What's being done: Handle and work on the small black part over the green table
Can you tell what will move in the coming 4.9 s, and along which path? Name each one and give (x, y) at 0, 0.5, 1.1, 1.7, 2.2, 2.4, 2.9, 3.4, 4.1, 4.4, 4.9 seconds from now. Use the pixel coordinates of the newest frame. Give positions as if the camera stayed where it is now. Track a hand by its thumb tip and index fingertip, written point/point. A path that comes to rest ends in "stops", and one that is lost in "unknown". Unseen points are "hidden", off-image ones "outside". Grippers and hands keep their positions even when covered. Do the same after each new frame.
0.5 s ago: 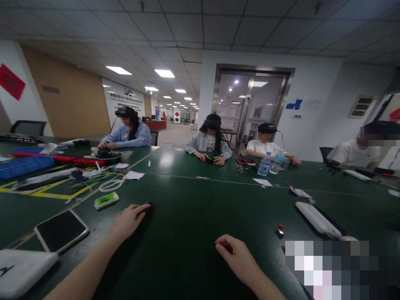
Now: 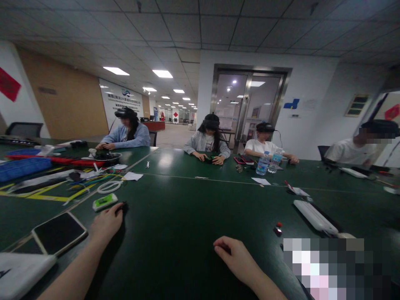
black computer mouse body: (121, 209) (121, 209) (121, 210) (121, 209) (121, 208) (121, 208) (121, 209) (121, 208) (120, 210) (151, 214) (195, 257)
left hand: (121, 209)/(120, 205) (120, 209)/(121, 204) (121, 210)/(121, 204) (120, 209)/(120, 205) (120, 209)/(119, 205) (120, 210)/(118, 204) (121, 211)/(116, 208) (122, 209)/(116, 208) (124, 208)/(114, 210) (153, 219)/(150, 213) (192, 268)/(202, 252)
right hand: (216, 248)/(212, 248) (216, 249)/(212, 248) (215, 249)/(212, 249) (216, 250)/(212, 248) (215, 250)/(211, 248) (216, 250)/(212, 249) (216, 251)/(212, 249) (216, 251)/(212, 249) (216, 250)/(211, 249) (216, 249)/(211, 246) (205, 275)/(198, 264)

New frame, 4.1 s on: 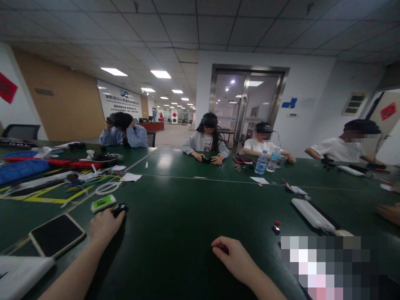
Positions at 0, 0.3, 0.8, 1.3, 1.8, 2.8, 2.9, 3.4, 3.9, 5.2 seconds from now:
black computer mouse body: (119, 211) (150, 215) (193, 256) stops
small dark scroll wheel: hidden hidden hidden (202, 259) (225, 225) (223, 226) (222, 226) (222, 227) (222, 227) (203, 258)
left hand: (122, 209)/(112, 211) (152, 219)/(148, 213) (191, 267)/(201, 252) (192, 267)/(203, 252) (191, 267)/(201, 250) (191, 268)/(201, 249) (191, 268)/(201, 249) (190, 269)/(201, 247) (191, 270)/(201, 248) (189, 269)/(201, 255)
right hand: (214, 249)/(210, 248) (214, 248)/(210, 245) (204, 274)/(196, 263) (204, 267)/(195, 261) (225, 228)/(222, 223) (224, 229)/(222, 221) (223, 230)/(222, 222) (222, 231)/(221, 223) (221, 231)/(220, 223) (205, 268)/(198, 262)

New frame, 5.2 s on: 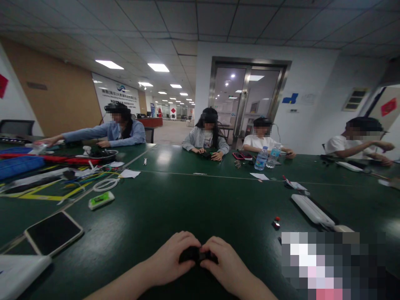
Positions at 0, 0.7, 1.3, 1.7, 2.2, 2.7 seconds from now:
black computer mouse body: (194, 254) (196, 252) (165, 213) (121, 207) (118, 206) (118, 205)
left hand: (190, 266)/(202, 252) (190, 264)/(205, 263) (161, 220)/(170, 213) (117, 208)/(120, 201) (116, 207)/(117, 202) (116, 206)/(116, 202)
right hand: (205, 264)/(199, 258) (202, 265)/(199, 259) (213, 245)/(210, 239) (217, 241)/(213, 236) stops

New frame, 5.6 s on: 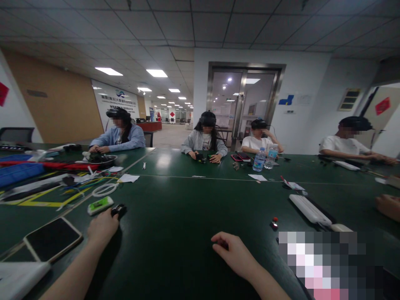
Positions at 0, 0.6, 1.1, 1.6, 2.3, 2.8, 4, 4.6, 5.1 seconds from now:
black computer mouse body: (118, 212) (119, 211) hidden hidden (131, 212) (194, 258) (194, 254) stops
small dark scroll wheel: hidden hidden hidden hidden hidden hidden (231, 218) (229, 218) (217, 227)
right hand: (214, 246)/(210, 243) (214, 246)/(210, 243) (214, 246)/(210, 243) (214, 246)/(210, 243) (214, 246)/(210, 244) (204, 275)/(199, 259) (230, 220)/(231, 216) (229, 221)/(229, 217) (217, 232)/(217, 224)

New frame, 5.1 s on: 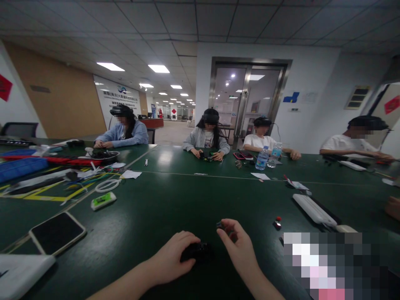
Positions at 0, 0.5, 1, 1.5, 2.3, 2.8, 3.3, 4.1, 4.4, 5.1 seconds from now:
black computer mouse body: (196, 252) (193, 251) (193, 252) (196, 250) (117, 207) stops
small dark scroll wheel: (219, 225) (203, 252) (203, 253) hidden hidden hidden hidden hidden hidden hidden
left hand: (191, 264)/(202, 246) (190, 265)/(199, 243) (190, 264)/(198, 249) (192, 260)/(207, 258) (116, 207)/(117, 201) (115, 208)/(116, 203) (115, 207)/(116, 203) (115, 207)/(116, 203) (115, 207)/(116, 203) (115, 207)/(111, 206)
right hand: (220, 230)/(219, 222) (204, 259)/(199, 252) (204, 260)/(198, 253) (206, 266)/(200, 251) (213, 247)/(210, 241) (216, 247)/(212, 244) stops

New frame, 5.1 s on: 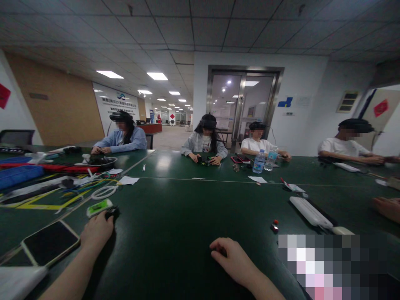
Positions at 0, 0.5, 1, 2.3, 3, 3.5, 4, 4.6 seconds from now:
black computer mouse body: (112, 214) (138, 214) (194, 265) stops
small dark scroll wheel: hidden hidden hidden (225, 225) (223, 227) (212, 239) (201, 267) (202, 266)
left hand: (111, 215)/(107, 214) (137, 216)/(135, 208) (187, 278)/(199, 245) (190, 282)/(204, 262) (190, 281)/(205, 261) (190, 280)/(200, 255) (190, 280)/(200, 255) (191, 280)/(201, 260)
right hand: (213, 253)/(210, 250) (214, 254)/(210, 249) (202, 293)/(197, 264) (223, 230)/(224, 222) (222, 231)/(223, 222) (212, 244)/(210, 236) (201, 277)/(198, 269) (202, 277)/(199, 268)

